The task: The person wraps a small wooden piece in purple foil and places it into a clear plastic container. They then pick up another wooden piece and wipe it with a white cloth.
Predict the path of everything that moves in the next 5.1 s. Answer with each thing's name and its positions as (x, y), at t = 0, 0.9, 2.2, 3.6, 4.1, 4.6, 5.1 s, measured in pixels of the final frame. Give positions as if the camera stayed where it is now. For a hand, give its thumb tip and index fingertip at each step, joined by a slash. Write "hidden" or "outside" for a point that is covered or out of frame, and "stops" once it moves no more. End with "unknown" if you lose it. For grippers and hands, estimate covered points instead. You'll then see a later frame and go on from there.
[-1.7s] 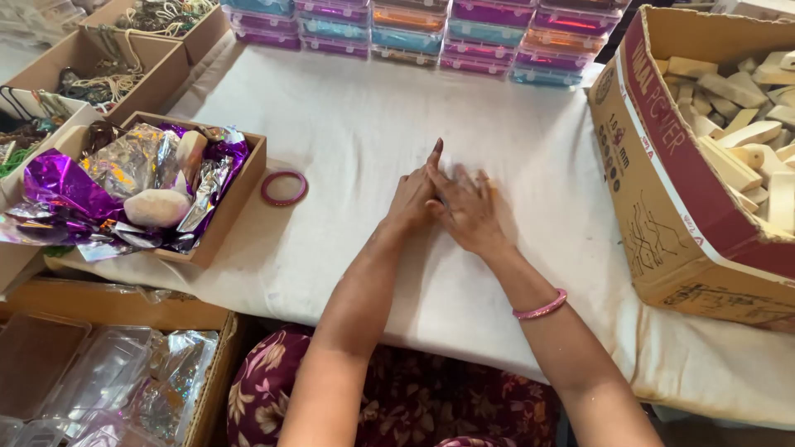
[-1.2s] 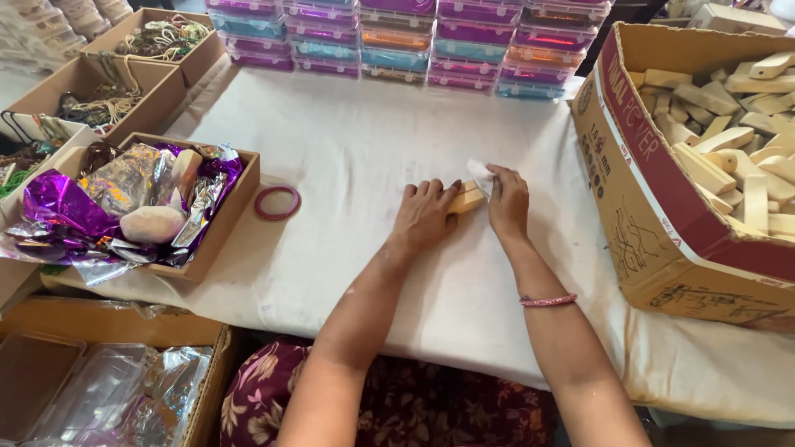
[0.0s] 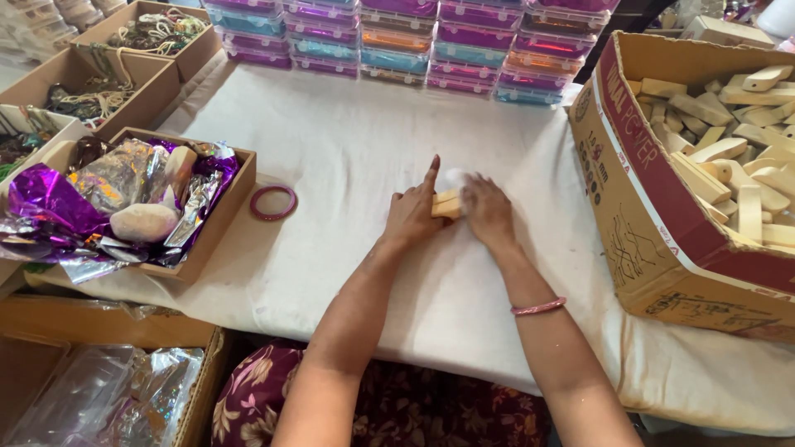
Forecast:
small wooden piece: (447, 205) (430, 211) (441, 207) (447, 198) (475, 179) (429, 204) (432, 214)
white cloth: (458, 180) (507, 206) stops
purple foil sheet: (52, 202) (52, 202) (102, 180) (437, 156) (429, 196) (401, 191) (397, 191)
left hand: (449, 222)/(429, 156) (162, 190)/(124, 164) (150, 200)/(75, 173) (404, 188)/(399, 180) (447, 263)/(451, 242) (403, 215)/(408, 209) (411, 222)/(407, 199)
right hand: (468, 190)/(467, 179) (422, 196)/(425, 178) (184, 142)/(176, 151) (440, 222)/(459, 189) (461, 195)/(494, 173) (430, 227)/(442, 197) (433, 234)/(435, 191)

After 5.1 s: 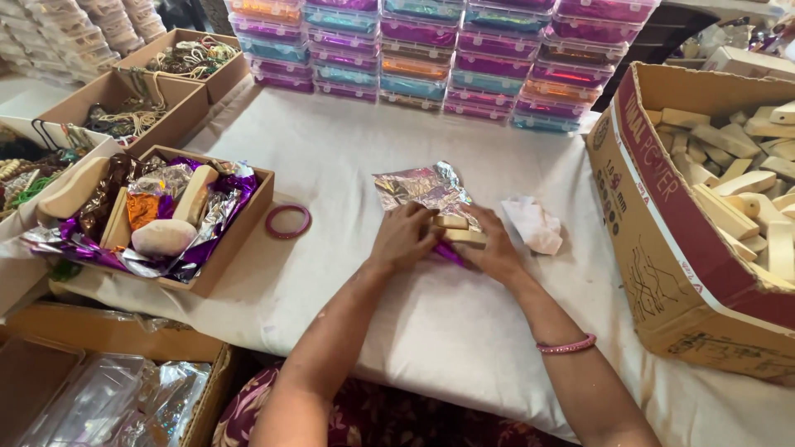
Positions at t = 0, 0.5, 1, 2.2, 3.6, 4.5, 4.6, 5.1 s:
purple foil sheet: (425, 205) (433, 206) (434, 210) (436, 205) (450, 209) (446, 216) stops
left hand: (437, 235)/(433, 213) (439, 246)/(446, 223) (449, 252)/(451, 227) (457, 265)/(454, 246) (437, 232)/(427, 228) (446, 212)/(443, 205) (462, 228)/(461, 217) (456, 231)/(458, 226)
right hand: (457, 247)/(461, 206) (439, 269)/(451, 254) (458, 263)/(473, 255) (485, 252)/(485, 237) (479, 237)/(492, 237) (481, 231)/(488, 224) stops

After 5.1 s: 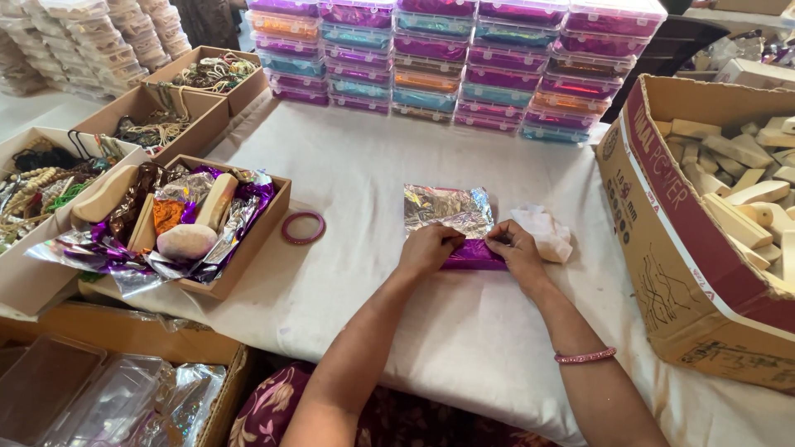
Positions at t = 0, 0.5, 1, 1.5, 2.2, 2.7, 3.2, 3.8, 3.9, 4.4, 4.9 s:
purple foil sheet: (451, 227) (450, 227) (457, 223) (454, 227) (464, 229) (454, 229) (462, 231) (470, 237) stops
left hand: (459, 241)/(461, 236) (414, 215)/(401, 215) (453, 243)/(454, 241) (460, 239)/(457, 236) (463, 243)/(460, 242) (461, 241)/(462, 238) (462, 235)/(466, 227) (468, 269)/(465, 240) (468, 267)/(464, 245) (469, 256)/(454, 235) (457, 235)/(450, 225)
right hand: (488, 242)/(490, 238) (487, 241)/(490, 237) (489, 241)/(490, 237) (491, 236)/(488, 231) (474, 202)/(484, 181) (467, 266)/(474, 246) (485, 260)/(480, 245) (501, 235)/(490, 228) (509, 228)/(499, 218) (485, 252)/(488, 236) (488, 248)/(486, 238)

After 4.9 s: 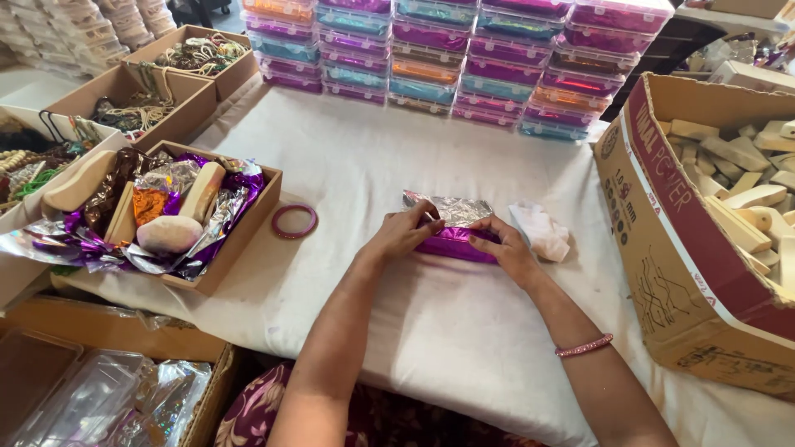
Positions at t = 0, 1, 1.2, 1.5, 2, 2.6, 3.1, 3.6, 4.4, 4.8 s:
left hand: (442, 226)/(436, 217) (431, 243)/(428, 215) (430, 252)/(423, 215) (443, 244)/(432, 204) (444, 228)/(447, 226) (442, 225)/(449, 218) (438, 227)/(447, 222) (434, 214)/(394, 175) (442, 228)/(427, 224) (439, 224)/(425, 215)
right hand: (471, 240)/(470, 230) (473, 257)/(478, 222) (473, 252)/(477, 225) (474, 252)/(479, 226) (485, 216)/(490, 198) (458, 219)/(459, 219) (468, 224)/(470, 227) (469, 232)/(466, 210) (471, 237)/(463, 216) (472, 230)/(471, 223)

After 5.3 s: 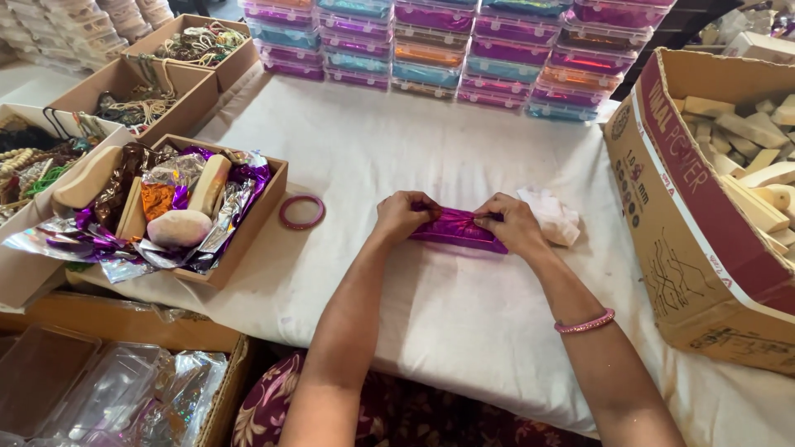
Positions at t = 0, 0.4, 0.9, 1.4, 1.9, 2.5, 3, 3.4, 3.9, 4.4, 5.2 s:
purple foil sheet: (457, 230) (451, 222) (446, 221) (456, 221) (450, 212) (451, 210) (433, 213) (432, 209) (431, 214) (484, 193) (458, 192)
clear plastic container: hidden hidden hidden hidden hidden hidden outside outside outside (374, 205) (448, 218)
left hand: (434, 217)/(437, 211) (432, 209)/(437, 204) (411, 208)/(417, 204) (444, 232)/(447, 215) (436, 215)/(442, 205) (440, 215)/(442, 209) (190, 257)/(195, 239) outside outside (339, 233)/(341, 224) (407, 253)/(425, 239)
right hand: (476, 223)/(475, 215) (476, 217)/(472, 211) (461, 231)/(469, 217) (463, 230)/(467, 219) (461, 225)/(461, 202) (457, 218)/(452, 204) (454, 222)/(451, 210) (456, 216)/(453, 204) (456, 221)/(452, 208) (503, 203)/(501, 194) (484, 196)/(473, 184)

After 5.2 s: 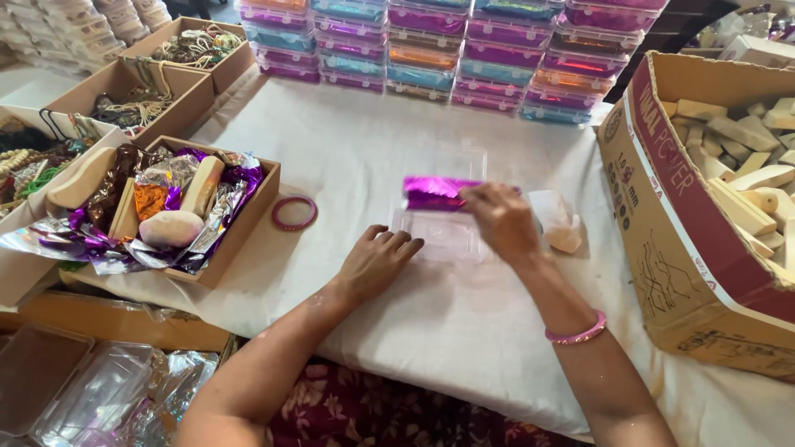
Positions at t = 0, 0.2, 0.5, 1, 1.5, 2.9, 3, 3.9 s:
purple foil sheet: (450, 195) (428, 220) (437, 220) (440, 229) stops
clear plastic container: (441, 221) (438, 214) (439, 214) (439, 214) (439, 214) (446, 231) (446, 244) (439, 244)
left hand: (401, 256)/(418, 242) (419, 257)/(423, 233) (423, 240)/(434, 201) (424, 239)/(423, 219) (424, 228)/(418, 213) (379, 168)/(367, 137) (399, 181)/(388, 149) (500, 261)/(499, 221)
right hand: (477, 199)/(465, 187) (450, 223)/(444, 216) (456, 224)/(447, 220) (456, 241)/(453, 219) (455, 232)/(452, 219) (517, 192)/(489, 214) (466, 234)/(475, 232) (461, 238)/(465, 235)

